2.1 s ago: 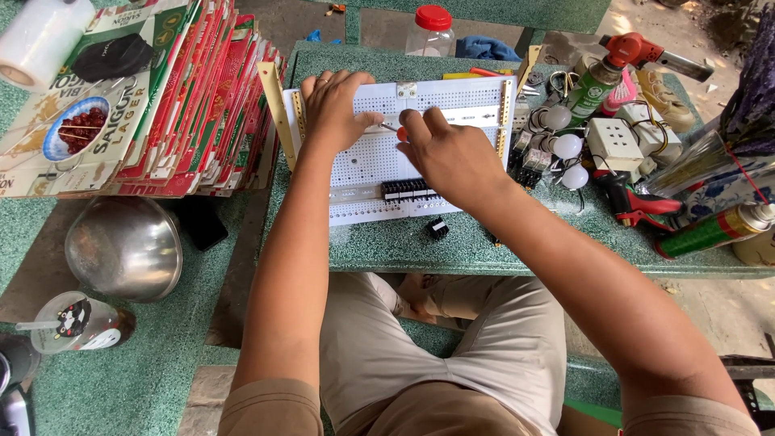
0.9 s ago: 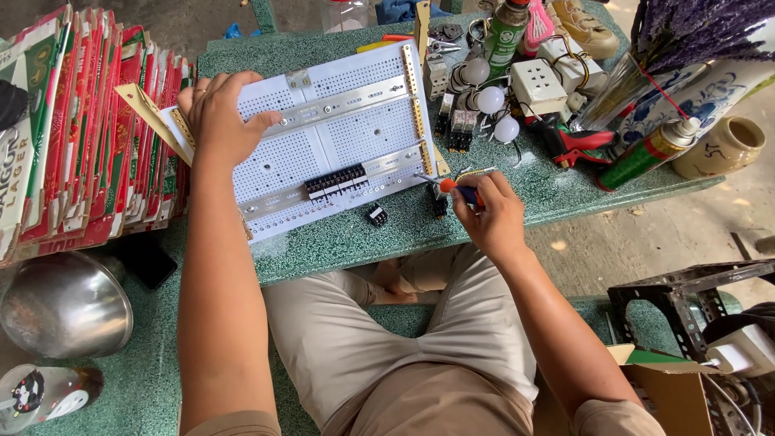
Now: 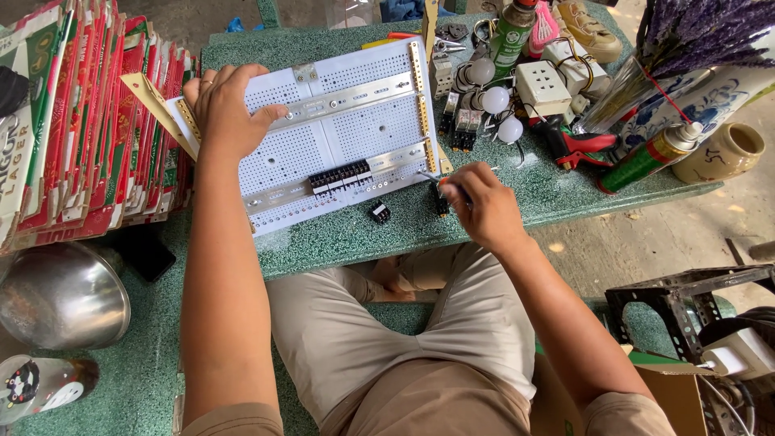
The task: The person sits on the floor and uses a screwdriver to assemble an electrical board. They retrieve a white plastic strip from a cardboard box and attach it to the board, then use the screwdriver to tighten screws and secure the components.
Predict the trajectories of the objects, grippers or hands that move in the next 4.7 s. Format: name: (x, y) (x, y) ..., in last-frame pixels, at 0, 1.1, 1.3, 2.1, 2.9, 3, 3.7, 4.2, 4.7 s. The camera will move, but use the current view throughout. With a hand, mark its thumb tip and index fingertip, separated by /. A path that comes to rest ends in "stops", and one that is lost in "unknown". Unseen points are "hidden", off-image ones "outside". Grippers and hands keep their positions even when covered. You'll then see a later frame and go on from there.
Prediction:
left hand: (290, 106)/(266, 73) (289, 107)/(266, 74) (290, 106)/(266, 75) (289, 107)/(265, 73) (414, 177)/(415, 160) (420, 180)/(422, 165) (423, 171)/(426, 167) (423, 173)/(426, 173) (423, 176)/(425, 177)
right hand: (450, 187)/(449, 178) (460, 192)/(464, 182) (454, 188)/(459, 182) (453, 183)/(465, 175) (465, 186)/(467, 175) (466, 189)/(466, 178) (460, 193)/(461, 186) (457, 192)/(461, 179) (457, 182)/(469, 174)

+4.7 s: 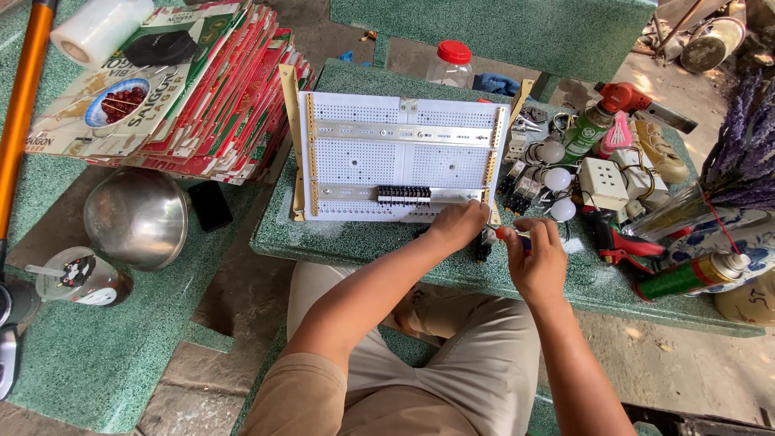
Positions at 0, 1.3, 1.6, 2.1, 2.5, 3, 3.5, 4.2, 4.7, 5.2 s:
screwdriver with blue and orange handle: (505, 234) (362, 151) (353, 147) (323, 141) (321, 140) (314, 135) (319, 137) hidden hidden (320, 135)
left hand: (473, 219)/(474, 221) (323, 134)/(316, 150) stops
right hand: (505, 227)/(518, 224) (369, 148)/(377, 135) (358, 144)/(366, 130) (335, 156)/(326, 146) (320, 153)/(322, 144) (325, 147)/(322, 131) (324, 149)/(324, 137) (322, 144)/(327, 136) (323, 142)/(326, 137) (327, 149)/(330, 130)

